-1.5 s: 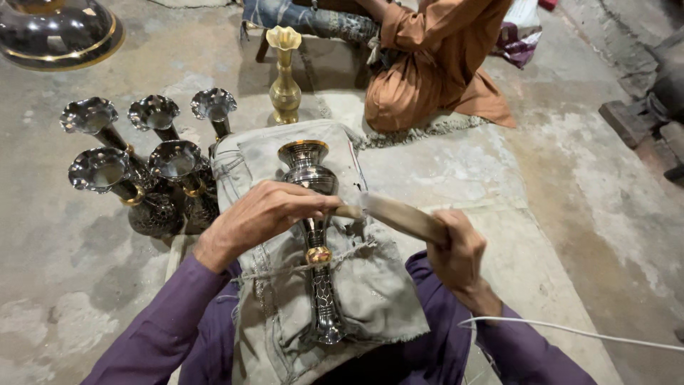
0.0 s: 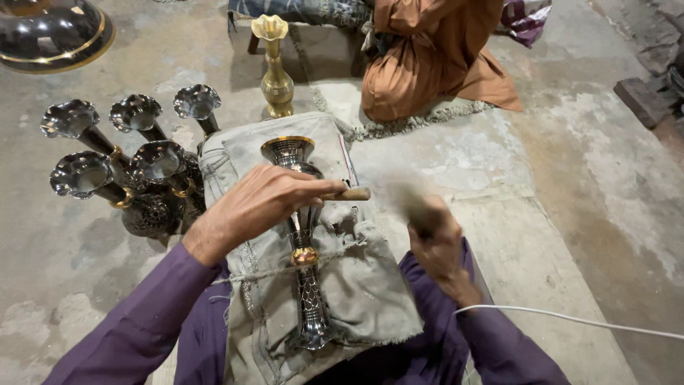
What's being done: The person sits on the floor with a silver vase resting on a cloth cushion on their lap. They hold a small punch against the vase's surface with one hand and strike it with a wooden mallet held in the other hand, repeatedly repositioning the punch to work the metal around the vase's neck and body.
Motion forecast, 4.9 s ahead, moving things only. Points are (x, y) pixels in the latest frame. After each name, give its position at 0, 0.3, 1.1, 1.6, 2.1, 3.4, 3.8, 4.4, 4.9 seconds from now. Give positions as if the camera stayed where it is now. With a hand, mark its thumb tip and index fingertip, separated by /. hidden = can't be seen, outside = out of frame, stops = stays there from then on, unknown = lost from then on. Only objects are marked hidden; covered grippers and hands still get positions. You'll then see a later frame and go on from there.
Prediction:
small rod-shaped punch: (348, 194) (340, 186) (283, 175) (280, 180) (302, 172) (347, 208) (252, 222) (264, 257) (232, 178)
flat wooden mallet: (415, 209) (403, 183) (394, 175) (308, 137) (357, 114) (435, 225) (349, 307) (344, 340) (415, 223)
left hand: (321, 204)/(343, 186) (315, 202)/(330, 178) (291, 192)/(279, 161) (291, 196)/(274, 167) (302, 193)/(295, 161) (323, 212)/(348, 197) (273, 238)/(259, 218) (289, 272)/(267, 253) (253, 198)/(234, 174)
right hand: (415, 220)/(422, 202) (424, 204)/(430, 180) (428, 185)/(397, 153) (386, 148)/(350, 108) (402, 151)/(393, 106) (413, 222)/(420, 208) (394, 311)/(377, 284) (329, 351)/(320, 337) (370, 266)/(376, 255)

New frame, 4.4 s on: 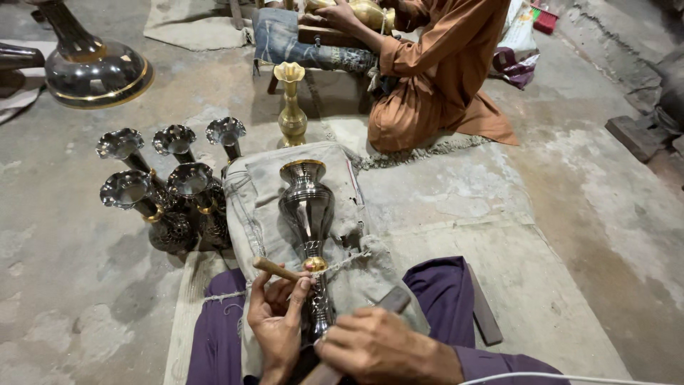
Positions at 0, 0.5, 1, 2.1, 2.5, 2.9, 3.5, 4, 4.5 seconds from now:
small rod-shaped punch: (278, 269) (255, 196) (303, 159) (318, 158) (300, 160) (295, 160) (303, 173) (300, 161) (309, 159)
flat wooden mallet: (351, 348) (416, 238) (404, 179) (401, 133) (383, 125) (375, 130) (374, 127) (406, 142) (400, 119)
left hand: (301, 284)/(281, 266) (272, 213)/(256, 193) (309, 183)/(302, 149) (319, 182)/(319, 153) (312, 181)/(295, 150) (311, 182)/(294, 156) (312, 190)/(302, 163) (312, 181)/(301, 152) (318, 182)/(308, 148)
right hand: (336, 358)/(328, 344) (375, 277)/(380, 268) (404, 218)/(408, 191) (435, 157)/(409, 108) (414, 141)/(385, 98) (398, 136)/(366, 99) (412, 147)/(384, 103) (436, 164)/(410, 120) (431, 157)/(415, 110)

